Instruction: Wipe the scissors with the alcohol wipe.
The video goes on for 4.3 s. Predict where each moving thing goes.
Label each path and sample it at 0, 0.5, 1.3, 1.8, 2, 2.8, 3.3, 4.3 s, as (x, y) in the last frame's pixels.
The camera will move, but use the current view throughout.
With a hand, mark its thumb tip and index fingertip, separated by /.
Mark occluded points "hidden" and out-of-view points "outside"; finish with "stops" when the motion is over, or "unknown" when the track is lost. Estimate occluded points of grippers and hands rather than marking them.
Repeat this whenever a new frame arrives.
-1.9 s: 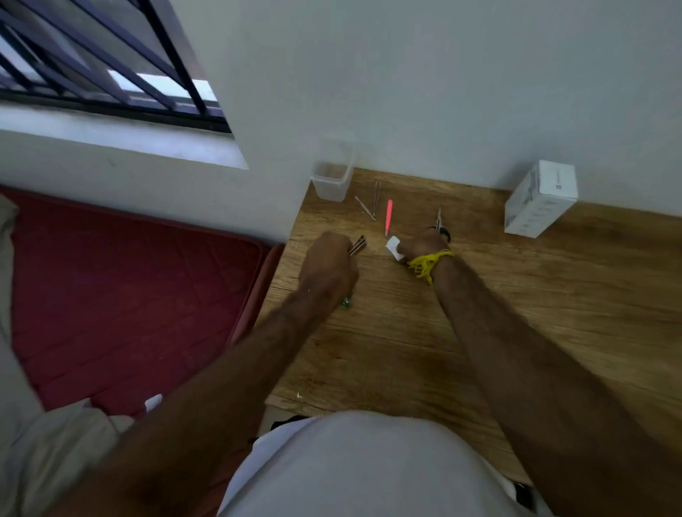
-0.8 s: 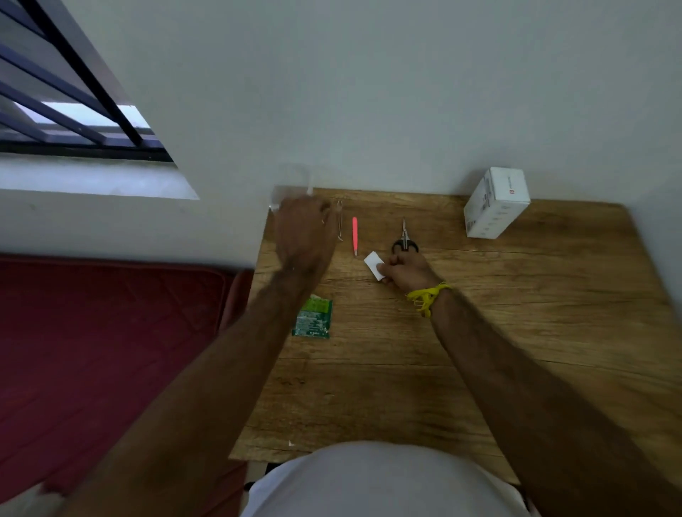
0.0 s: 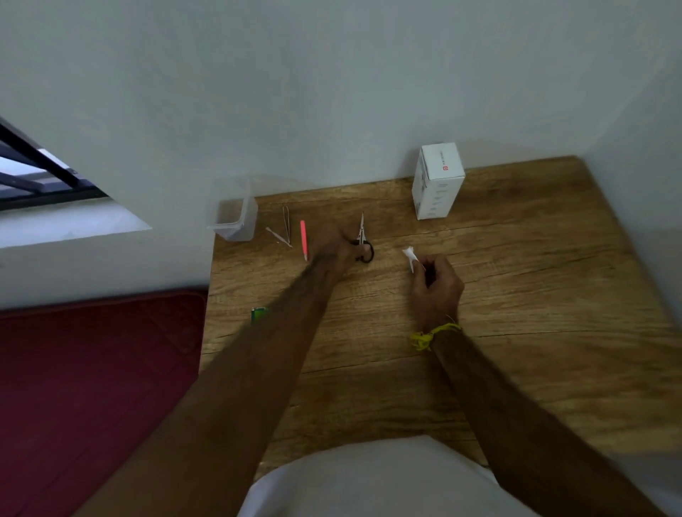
small black-handled scissors: (362, 241) (359, 310) (352, 326) stops
white alcohol wipe: (410, 257) (410, 260) (391, 299) (383, 300) (390, 300) (348, 307) (346, 302) (347, 309)
left hand: (368, 252)/(358, 247) (362, 322)/(357, 313) (357, 335)/(346, 329) (356, 334)/(346, 328) (363, 337)/(350, 327) (359, 339)/(349, 326) stops
right hand: (416, 263)/(416, 262) (416, 267)/(416, 268) (393, 300)/(392, 294) (390, 299)/(386, 295) (391, 303)/(400, 291) (361, 312)/(353, 303) (355, 305)/(350, 297) (359, 315)/(352, 307)

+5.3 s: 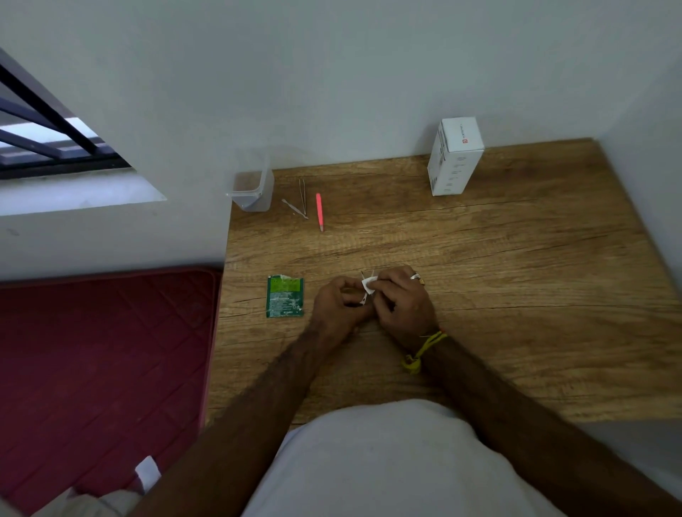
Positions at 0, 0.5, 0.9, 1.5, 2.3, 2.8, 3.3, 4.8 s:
white alcohol wipe: (369, 284) (374, 292) (371, 296) (373, 298) (375, 301) (400, 285) (379, 302) (386, 322)
left hand: (377, 307)/(363, 289) (375, 315)/(366, 291) (358, 291)/(374, 288) (364, 291)/(367, 285) (363, 292)/(366, 285) (364, 291)/(367, 282) (371, 292)/(369, 288) (370, 293)/(366, 288)
right hand: (379, 288)/(372, 281) (384, 299)/(378, 288) (383, 301)/(377, 289) (382, 302)/(377, 293) (380, 305)/(378, 295) (406, 294)/(402, 283) (389, 309)/(385, 298) (392, 327)/(391, 318)

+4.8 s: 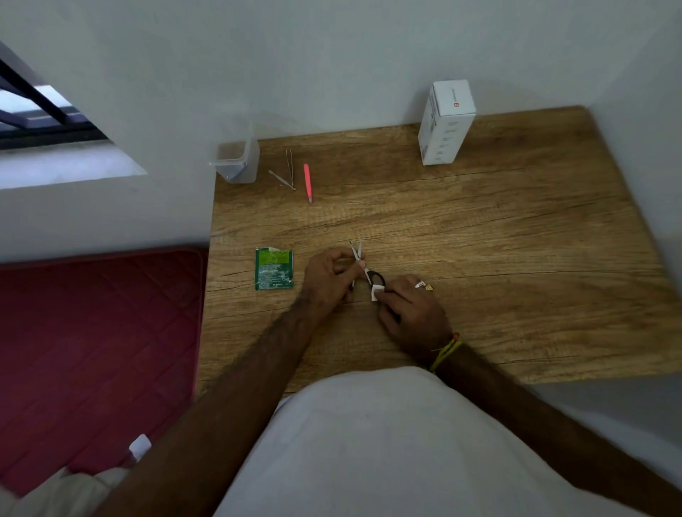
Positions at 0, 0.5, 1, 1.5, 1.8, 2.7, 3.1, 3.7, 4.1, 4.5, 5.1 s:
small black-handled scissors: (363, 269) (363, 269) (364, 269) (364, 267) (363, 267) (367, 259) (363, 254) (364, 248) (363, 250) (363, 244) (372, 259)
white alcohol wipe: (377, 292) (382, 289) (383, 282) (385, 269) (374, 273) (385, 268) (378, 263) (375, 269) (375, 265) (371, 268) (367, 285)
left hand: (361, 263)/(357, 259) (361, 263)/(359, 258) (361, 263)/(357, 259) (361, 263)/(356, 257) (361, 263)/(356, 258) (369, 261)/(363, 258) (364, 253)/(356, 252) (362, 241)/(354, 238) (363, 246)/(355, 241) (363, 239)/(360, 233) (373, 253)/(377, 246)
right hand: (383, 297)/(382, 289) (387, 292)/(386, 284) (391, 287)/(387, 279) (390, 276)/(388, 268) (382, 278)/(379, 269) (385, 266)/(385, 267) (381, 266)/(377, 260) (381, 273)/(374, 269) (376, 268)/(373, 264) (376, 272)/(369, 267) (378, 282)/(370, 284)

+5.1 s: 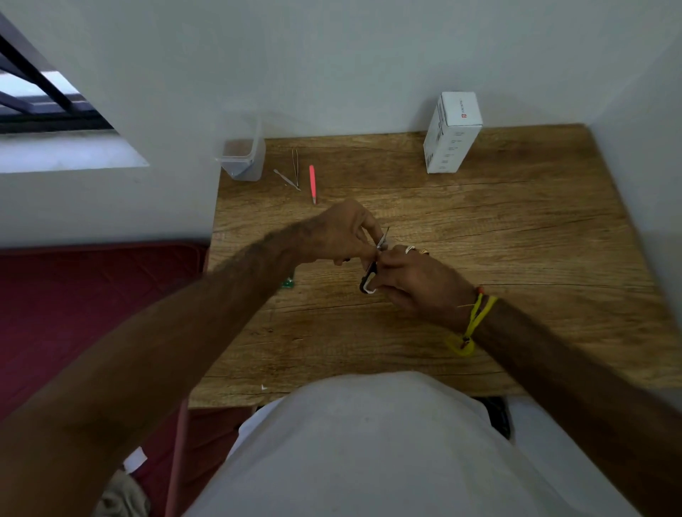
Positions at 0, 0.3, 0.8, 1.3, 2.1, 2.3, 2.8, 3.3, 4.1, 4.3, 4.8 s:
small black-handled scissors: (375, 262) (375, 268) (374, 269) (369, 259) (366, 258) (364, 260) (352, 265) (361, 276) (358, 278) (360, 281) (364, 283)
white alcohol wipe: (369, 288) (369, 288) (371, 289) (382, 281) (382, 257) (380, 259) (388, 261) (374, 279) (360, 279) (362, 280) (364, 283)
left hand: (377, 256)/(380, 250) (375, 262)/(382, 255) (373, 263)/(373, 257) (366, 250)/(361, 247) (369, 258)/(364, 249) (367, 261)/(362, 249) (346, 257)/(351, 263) (358, 268)/(358, 271) (349, 276)/(360, 277) stops
right hand: (380, 286)/(371, 287) (385, 284)/(373, 286) (384, 295)/(374, 288) (388, 285)/(378, 279) (377, 264)/(381, 266) (374, 263)/(380, 267) (394, 266)/(392, 260) (387, 285)/(383, 273) (372, 286)/(365, 279) stops

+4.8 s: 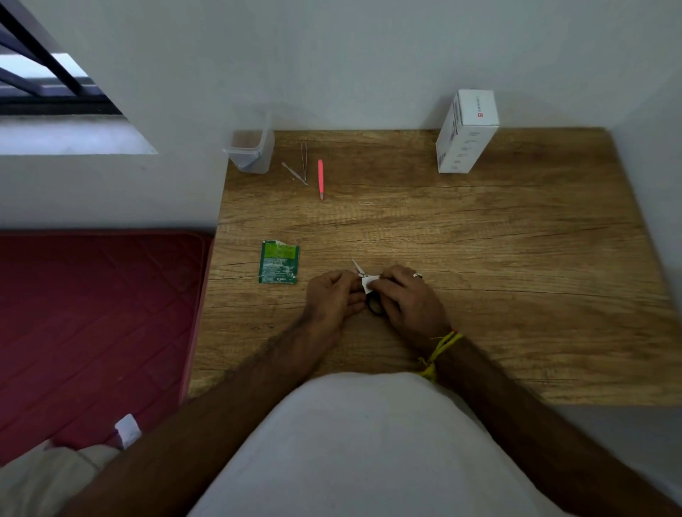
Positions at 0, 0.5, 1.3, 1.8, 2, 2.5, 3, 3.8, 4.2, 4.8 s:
white alcohol wipe: (369, 284) (369, 291) (368, 296) (369, 303) (377, 308) (381, 305) (379, 299) (373, 294) (385, 296) (394, 282)
right hand: (379, 289)/(372, 284) (378, 298)/(374, 291) (376, 301)/(371, 292) (379, 309)/(374, 302) (384, 313)/(379, 306) (389, 310)/(386, 300) (386, 303)/(382, 294) (386, 301)/(380, 292) (399, 299)/(393, 291) (399, 291)/(398, 280)

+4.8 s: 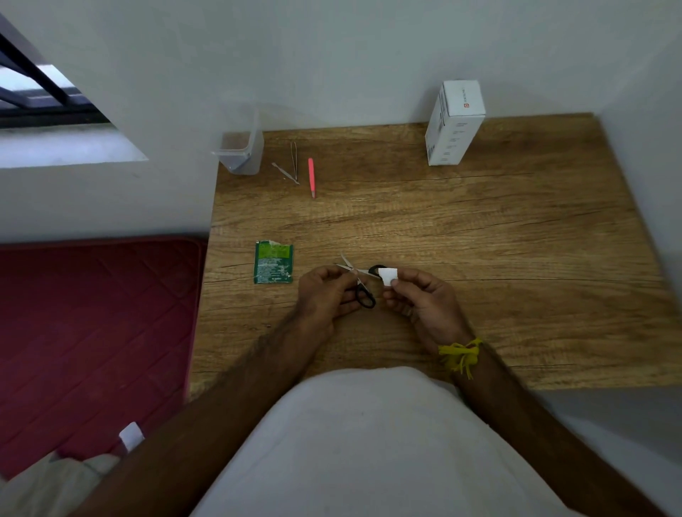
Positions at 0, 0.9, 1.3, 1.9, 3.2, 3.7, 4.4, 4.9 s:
small black-handled scissors: (359, 277) (362, 257) (365, 251) (364, 248) (365, 264) (375, 277) (376, 275) (365, 257)
white alcohol wipe: (388, 276) (375, 273) (370, 271) (374, 269) (359, 288) (365, 291) (370, 304) (369, 286)
left hand: (358, 275)/(354, 275) (360, 261)/(355, 257) (359, 254)/(357, 248) (357, 255)/(354, 246) (370, 254)/(368, 250) (387, 276)/(380, 272) (369, 273)/(369, 267) (358, 258)/(352, 253)
right hand: (394, 285)/(392, 274) (378, 279)/(379, 277) (375, 276)/(376, 274) (373, 272)/(375, 273) (367, 289)/(358, 288) (387, 281)/(364, 281) (383, 305)/(368, 301) (374, 283)/(368, 289)

